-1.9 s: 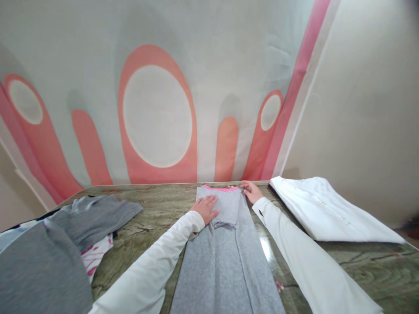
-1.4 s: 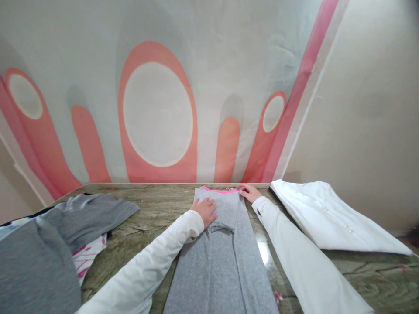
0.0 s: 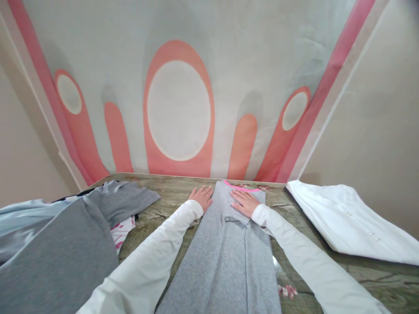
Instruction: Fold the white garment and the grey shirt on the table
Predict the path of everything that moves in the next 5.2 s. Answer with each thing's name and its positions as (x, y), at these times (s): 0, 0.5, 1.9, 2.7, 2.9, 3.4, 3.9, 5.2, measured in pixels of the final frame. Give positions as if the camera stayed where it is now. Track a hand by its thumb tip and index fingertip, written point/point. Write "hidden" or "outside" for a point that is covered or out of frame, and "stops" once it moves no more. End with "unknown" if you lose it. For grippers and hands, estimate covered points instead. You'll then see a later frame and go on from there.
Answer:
grey T-shirt with pink collar and cat print: (230, 242) (232, 243) (239, 252) (244, 257) (243, 257) (242, 251) (240, 222) (234, 205)
left hand: (212, 200)/(215, 190) (221, 207)/(222, 196) (223, 270)/(226, 241) (211, 293)/(229, 275) outside/(218, 300) outside (218, 225)/(218, 236) (211, 188)/(207, 178)
right hand: (233, 205)/(231, 193) (238, 200)/(237, 190) (257, 252)/(249, 229) outside/(289, 301) outside/(296, 305) (300, 303)/(284, 298) (283, 239)/(270, 234) (252, 191)/(250, 186)

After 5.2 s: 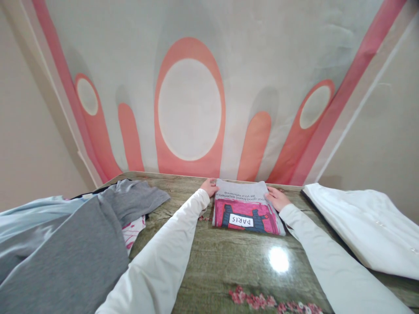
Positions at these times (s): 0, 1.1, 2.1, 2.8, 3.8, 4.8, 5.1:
grey T-shirt with pink collar and cat print: (245, 208) (246, 205) (242, 205) (245, 204) (238, 198) stops
left hand: (221, 188)/(216, 178) (249, 207)/(250, 201) (217, 181)/(216, 173) (245, 203)/(245, 190) (239, 216)/(255, 208) (253, 229)/(256, 211) (244, 230)/(255, 213)
right hand: (265, 194)/(262, 187) (271, 193)/(268, 190) (262, 187)/(262, 180) (260, 187)/(264, 179) (270, 193)/(267, 181) (270, 195)/(268, 187) (273, 197)/(269, 189)

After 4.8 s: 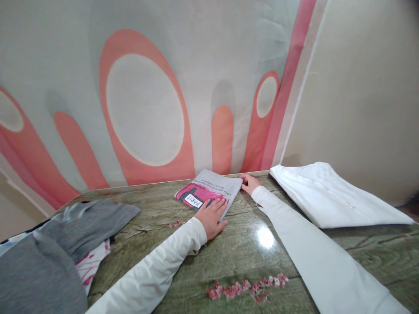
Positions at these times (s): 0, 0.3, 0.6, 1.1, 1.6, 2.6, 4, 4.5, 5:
grey T-shirt with pink collar and cat print: (210, 192) (212, 193) (211, 192) (215, 194) (214, 199) stops
left hand: (227, 223)/(229, 206) (220, 227)/(228, 207) (210, 229)/(226, 210) (213, 223)/(223, 205) (226, 221)/(228, 206) (226, 217)/(231, 205) unknown
right hand: (242, 185)/(240, 179) (245, 187)/(241, 180) (245, 188)/(241, 181) (248, 188)/(244, 183) (240, 192)/(237, 185) (240, 220)/(238, 222) (243, 237)/(237, 228) (247, 241)/(239, 234) (238, 238)/(231, 220)

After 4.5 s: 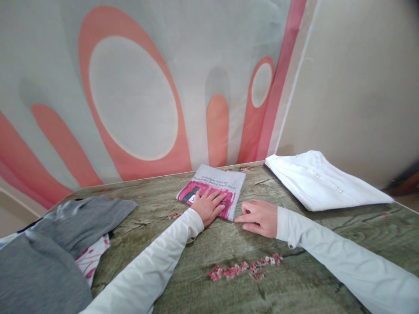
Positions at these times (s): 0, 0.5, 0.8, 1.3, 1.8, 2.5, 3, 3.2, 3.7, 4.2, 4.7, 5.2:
grey T-shirt with pink collar and cat print: (212, 190) (213, 190) (213, 189) (217, 190) (221, 191) (227, 191) (226, 190) (226, 190) (226, 192) stops
right hand: (244, 227)/(236, 221) (236, 225)/(229, 209) (237, 227)/(229, 209) (239, 221)/(233, 208) (246, 204)/(245, 200) (258, 191)/(253, 187) (237, 225)/(228, 206) (238, 224)/(228, 206) (238, 223)/(228, 207) (237, 226)/(228, 213) (234, 235)/(224, 216) (240, 212)/(232, 198)

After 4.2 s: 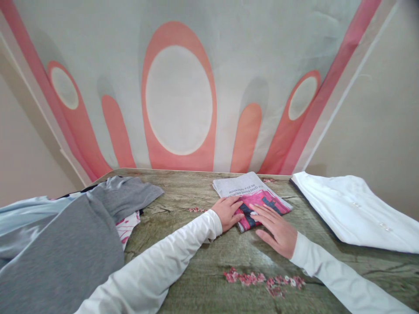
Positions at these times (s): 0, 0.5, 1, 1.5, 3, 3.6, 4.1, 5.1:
grey T-shirt with pink collar and cat print: (250, 199) (252, 199) (250, 199) (252, 198) (252, 198) (252, 199) (253, 205) (254, 213)
left hand: (244, 217)/(245, 203) (223, 194)/(219, 183) (230, 205)/(228, 205) (238, 217)/(235, 213) (248, 229)/(248, 223) (241, 216)/(241, 213) (249, 238)/(244, 232) unknown
right hand: (258, 233)/(250, 218) (254, 241)/(245, 220) (262, 220)/(255, 204) (260, 222)/(253, 207) (258, 224)/(252, 206) (258, 223)/(252, 206) (253, 236)/(249, 215) (259, 201)/(254, 190)

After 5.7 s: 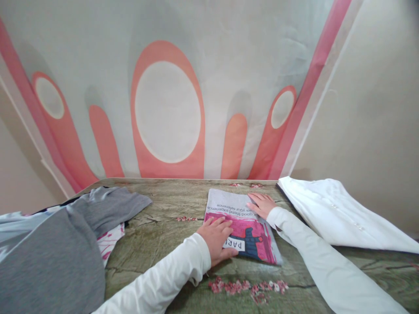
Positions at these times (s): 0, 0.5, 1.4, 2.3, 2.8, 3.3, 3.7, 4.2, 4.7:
grey T-shirt with pink collar and cat print: (240, 223) (231, 224) (230, 225) (231, 225) (232, 226) (231, 222) (221, 230) (219, 230) (231, 209)
left hand: (237, 254)/(235, 231) (227, 230)/(224, 218) (227, 229)/(222, 212) (210, 213)/(207, 203) (209, 213)/(207, 204) (255, 272)/(245, 231) (242, 269)/(250, 249) (255, 263)/(257, 250) (227, 199)/(231, 196)
right hand: (249, 204)/(248, 195) (256, 211)/(257, 211) (251, 204)/(253, 206) (234, 190)/(235, 191) (237, 190)/(240, 192) (256, 220)/(260, 218) (264, 219)/(263, 220) (250, 211)/(240, 210) (267, 194)/(260, 186)

